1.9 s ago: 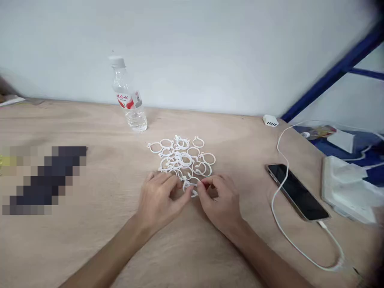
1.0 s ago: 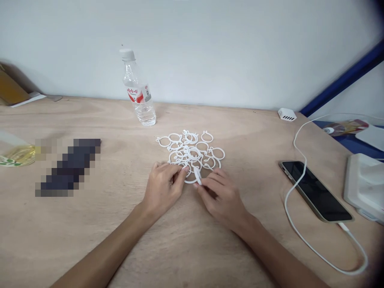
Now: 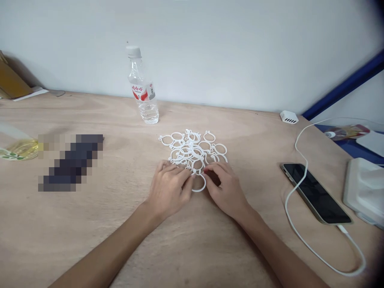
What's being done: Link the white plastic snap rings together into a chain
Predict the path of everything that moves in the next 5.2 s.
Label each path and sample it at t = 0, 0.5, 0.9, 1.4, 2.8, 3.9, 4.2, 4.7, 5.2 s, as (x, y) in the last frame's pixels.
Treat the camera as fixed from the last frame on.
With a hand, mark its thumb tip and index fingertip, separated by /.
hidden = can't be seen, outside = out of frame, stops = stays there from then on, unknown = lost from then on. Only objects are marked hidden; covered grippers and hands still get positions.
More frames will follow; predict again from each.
white plastic snap ring: (198, 182) (191, 173) (189, 173) (186, 198) (183, 183) (181, 204) stops
white plastic snap ring: hidden hidden hidden hidden hidden (185, 159) (185, 159) (176, 160) (186, 174)
left hand: (190, 175)/(185, 186) (187, 165)/(189, 170) (186, 166)/(193, 166) (183, 189)/(197, 186) (192, 190)/(191, 187) (177, 171)/(181, 153) (176, 170)/(182, 154) (174, 167)/(178, 167) (186, 184)/(188, 170)
right hand: (205, 173)/(203, 174) (205, 178)/(199, 181) (204, 174)/(197, 168) (200, 185)/(192, 184) (197, 181)/(198, 189) (197, 175)/(190, 159) (191, 176)/(188, 160) (191, 176)/(188, 161) (200, 173)/(192, 166)

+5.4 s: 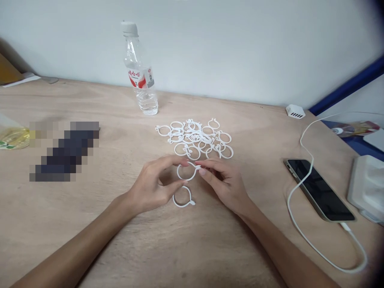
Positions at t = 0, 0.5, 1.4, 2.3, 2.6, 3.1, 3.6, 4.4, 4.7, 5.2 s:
white plastic snap ring: (187, 170) (185, 176) (186, 189) stops
white plastic snap ring: (193, 153) (193, 153) (192, 153) (183, 177) (184, 176) (180, 176) (182, 181) (171, 197) stops
white plastic snap ring: (181, 150) (181, 150) (181, 150) (181, 150) (181, 150) (181, 150) (181, 150) (177, 158) (184, 166) (186, 171)
left hand: (185, 180)/(190, 165) (186, 185)/(183, 174) (191, 199)/(193, 193) (186, 181)/(195, 168) (187, 182)/(194, 160) (188, 183)/(193, 162) (192, 185)/(197, 176) (179, 164)/(181, 164) (186, 172)/(189, 164) (191, 178)/(190, 163)
right hand: (201, 169)/(193, 165) (198, 173)/(193, 173) (203, 166)/(192, 155) (190, 182)/(187, 185) (191, 180)/(188, 187) (194, 173)/(188, 176) (195, 172)/(190, 180) (195, 174)/(189, 174) (203, 162)/(197, 159) (199, 166)/(195, 176)

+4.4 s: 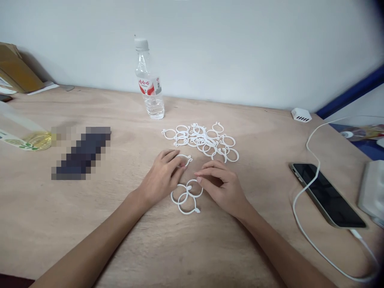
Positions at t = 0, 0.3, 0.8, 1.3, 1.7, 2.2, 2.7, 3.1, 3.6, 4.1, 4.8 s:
white plastic snap ring: (182, 161) (190, 168) (192, 172) (188, 174) (189, 184) (193, 180) stops
white plastic snap ring: (219, 158) (219, 158) (219, 158) (219, 159) (212, 153) (198, 170) (189, 174) (189, 175) (193, 178) (195, 191) (195, 191)
white plastic snap ring: hidden hidden hidden hidden hidden (209, 151) (209, 151) (209, 151) (209, 151) (210, 158) (193, 167)
left hand: (184, 166)/(187, 166) (192, 174)/(194, 166) (196, 179)/(195, 166) (190, 181)/(195, 170) (197, 189)/(199, 185) (198, 181)/(198, 160) (194, 179)/(194, 172) (195, 179)/(194, 181) (197, 188)/(201, 171) (194, 175)/(199, 173) (194, 175)/(191, 177)
right hand: (200, 176)/(195, 176) (208, 164)/(201, 162) (204, 169)/(200, 178) (215, 163)/(215, 155) (212, 163)/(212, 164) (198, 180)/(190, 182) (205, 169)/(197, 172) (203, 170)/(203, 184) (212, 164)/(208, 151) (212, 165)/(204, 156) (206, 176)/(201, 168)

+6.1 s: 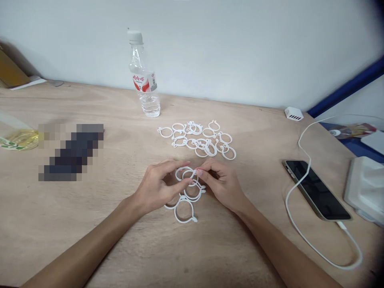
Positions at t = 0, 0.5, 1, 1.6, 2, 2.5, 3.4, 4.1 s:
white plastic snap ring: (185, 174) (184, 173) (187, 191) (182, 187) (182, 187) (182, 187) (182, 187) hidden
white plastic snap ring: (211, 149) (211, 149) (211, 153) (186, 170) (176, 159) (173, 158) (183, 172) (197, 193)
left hand: (191, 180)/(190, 165) (191, 178)/(189, 163) (195, 192)/(201, 181) (189, 178)/(191, 158) (181, 166)/(174, 141) (177, 155)/(183, 158) (188, 179)/(189, 162) (190, 179)/(195, 171)
right hand: (197, 170)/(197, 177) (197, 169)/(196, 174) (208, 158)/(209, 159) (194, 180)/(185, 183) (196, 171)/(194, 165) (198, 167)/(195, 165) (202, 163)/(196, 166) (210, 156)/(209, 156)

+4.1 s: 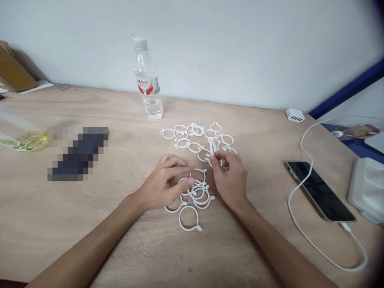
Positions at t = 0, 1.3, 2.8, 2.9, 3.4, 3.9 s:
white plastic snap ring: (212, 147) (185, 173) (182, 178) (181, 176) (182, 185) hidden
white plastic snap ring: (215, 161) (215, 161) (215, 161) (215, 161) (214, 156) (192, 166)
left hand: (193, 179)/(197, 172) (191, 173)/(192, 177) (191, 177)/(190, 181) (187, 178)/(190, 175) (193, 179)/(196, 172) (194, 177)/(195, 154)
right hand: (213, 157)/(212, 157) (201, 171)/(194, 178) (195, 178)/(198, 188) (204, 170)/(201, 178) (211, 157)/(212, 159) (198, 175)/(194, 177)

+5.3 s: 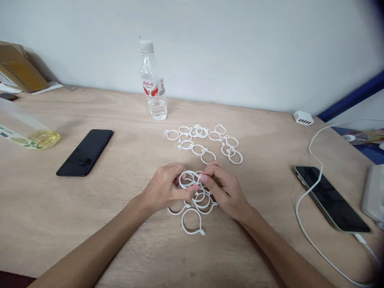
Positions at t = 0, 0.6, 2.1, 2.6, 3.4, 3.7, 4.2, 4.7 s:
white plastic snap ring: (188, 180) (187, 182) (192, 189) hidden hidden hidden hidden hidden
white plastic snap ring: (208, 158) (208, 158) (214, 155) (194, 178) (185, 169) (192, 172) (191, 171) (192, 175)
left hand: (194, 184)/(179, 186) (195, 179)/(173, 188) (195, 176)/(198, 170) (200, 188)/(209, 166) (190, 165)/(192, 171) (200, 185)/(198, 171) (199, 185)/(198, 178) (196, 187)/(204, 181)
right hand: (203, 176)/(202, 184) (201, 176)/(204, 190) (218, 162)/(216, 165) (200, 183)/(197, 182) (207, 170)/(204, 170) (204, 176)/(199, 167) (204, 175)/(200, 179) (207, 165)/(206, 150)

